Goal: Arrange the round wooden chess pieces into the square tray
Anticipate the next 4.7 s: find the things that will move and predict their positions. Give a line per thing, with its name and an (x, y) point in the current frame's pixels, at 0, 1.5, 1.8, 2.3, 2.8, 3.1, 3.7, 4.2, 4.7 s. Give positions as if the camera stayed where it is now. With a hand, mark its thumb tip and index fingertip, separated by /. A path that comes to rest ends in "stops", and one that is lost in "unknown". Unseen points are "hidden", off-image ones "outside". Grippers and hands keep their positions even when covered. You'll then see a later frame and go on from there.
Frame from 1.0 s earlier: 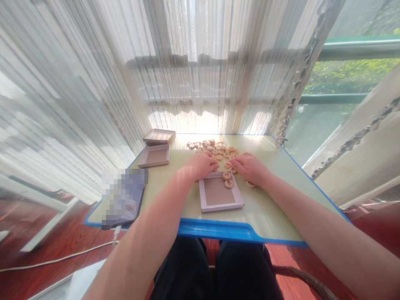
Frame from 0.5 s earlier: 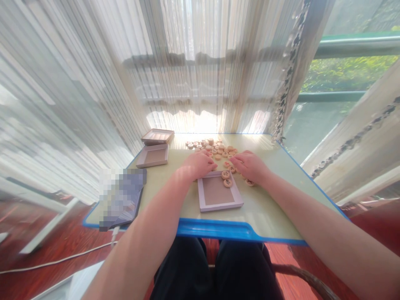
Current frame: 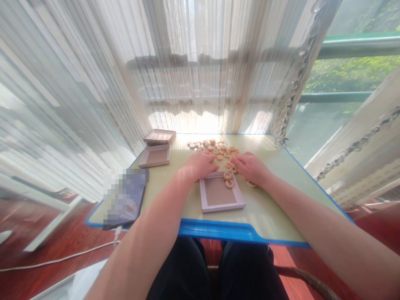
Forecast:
left hand: (219, 166)/(217, 161) (199, 157)/(203, 152) (195, 161)/(200, 154) (199, 166)/(201, 162) (219, 161)/(220, 155) (227, 166)/(225, 150) (229, 166)/(227, 157) (219, 166)/(223, 157) (222, 181)/(224, 165)
right hand: (233, 159)/(235, 168) (236, 156)/(240, 169) (236, 155)/(238, 168) (236, 156)/(240, 169) (231, 164)/(227, 160) (231, 166)/(228, 163) (231, 167)/(227, 160) (233, 174)/(232, 169) (231, 185)/(229, 182)

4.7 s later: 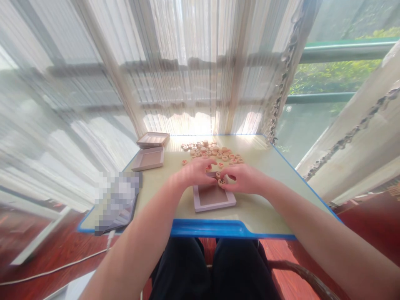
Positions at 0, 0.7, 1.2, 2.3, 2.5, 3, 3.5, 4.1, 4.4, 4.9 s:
left hand: (214, 181)/(217, 166) (212, 176)/(217, 167) (206, 157)/(208, 152) (200, 153)/(201, 157) (201, 155)/(203, 157) (206, 158)/(208, 158) (206, 157)/(210, 157) (196, 154)/(197, 150) (192, 155)/(195, 152) (196, 155)/(200, 151)
right hand: (224, 184)/(221, 181) (225, 184)/(221, 179) (230, 154)/(228, 147) (223, 158)/(222, 155) (223, 159)/(220, 159) (217, 160)/(213, 162) (216, 160)/(213, 160) (217, 159)/(215, 159) (219, 159)/(215, 158) (216, 162)/(216, 162)

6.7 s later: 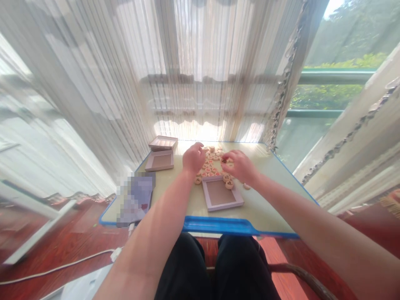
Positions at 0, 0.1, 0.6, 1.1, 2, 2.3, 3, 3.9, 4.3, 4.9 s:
round wooden chess piece: (224, 159) (234, 163) (234, 165) (226, 180) (221, 191) (224, 191) (227, 189) stops
left hand: (200, 151)/(204, 148) (206, 156)/(210, 155) (212, 180)/(209, 179) (213, 176)/(212, 178) (216, 175)/(213, 178) (214, 175)/(213, 178) (212, 174)/(213, 177) (211, 174)/(212, 176) (211, 174)/(213, 176) (200, 157)/(204, 157)
right hand: (223, 163)/(222, 159) (233, 165)/(233, 161) (235, 166)/(236, 163) (229, 183)/(226, 177) (223, 192)/(221, 193) (226, 192)/(223, 193) (231, 190)/(226, 192) (232, 189)/(228, 188) (240, 166)/(238, 167) (239, 166)/(238, 161)

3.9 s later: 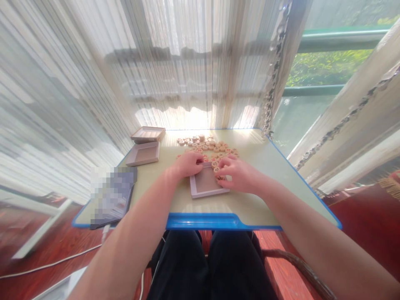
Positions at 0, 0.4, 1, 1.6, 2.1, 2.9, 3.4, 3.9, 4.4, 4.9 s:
left hand: (199, 165)/(201, 167) (199, 165)/(201, 166) (186, 147)/(192, 147) (179, 147)/(185, 143) (192, 150)/(197, 154) (210, 174)/(201, 177) (212, 172)/(201, 177) (213, 172)/(202, 177) (212, 171)/(204, 176) (210, 166)/(203, 171)
right hand: (220, 180)/(216, 179) (229, 155)/(228, 156) (230, 154)/(230, 149) (230, 154)/(227, 153) (224, 179)/(223, 180) (223, 177)/(225, 177) (221, 180)/(223, 182) (221, 177)/(224, 178) (221, 172)/(227, 176) (220, 177)/(224, 177)

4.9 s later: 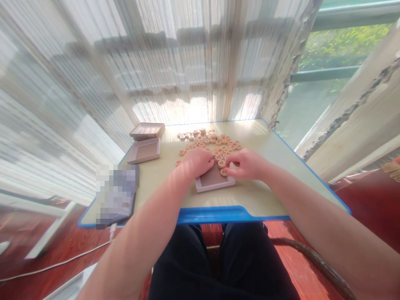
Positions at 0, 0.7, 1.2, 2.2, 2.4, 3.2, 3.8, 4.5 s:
left hand: (214, 160)/(207, 166) (215, 159)/(208, 165) (186, 142)/(188, 140) (190, 148)/(196, 146) (192, 147)/(198, 145) (192, 145)/(190, 148) (186, 148)/(191, 144) (185, 150)/(192, 146)
right hand: (226, 170)/(229, 170) (226, 158)/(228, 162) (234, 145)/(234, 137) (233, 148)/(231, 145) stops

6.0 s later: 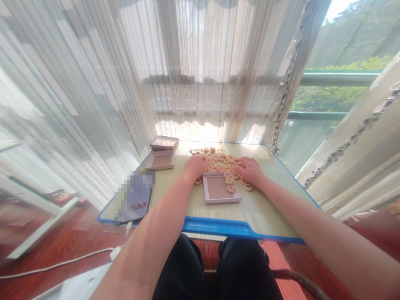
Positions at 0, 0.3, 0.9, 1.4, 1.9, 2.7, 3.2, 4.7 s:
left hand: (202, 163)/(206, 160) (201, 161)/(205, 160) (198, 162)/(203, 160) (199, 162)/(204, 161) (199, 162)/(204, 161) (194, 154)/(198, 155) (195, 154)/(200, 157) (209, 173)/(209, 173)
right hand: (237, 166)/(236, 162) (227, 161)/(225, 158) (224, 159)/(222, 158) (224, 158)/(223, 158) (220, 163)/(219, 163) (222, 162)/(223, 166) (226, 162)/(226, 163) (229, 163)/(228, 163)

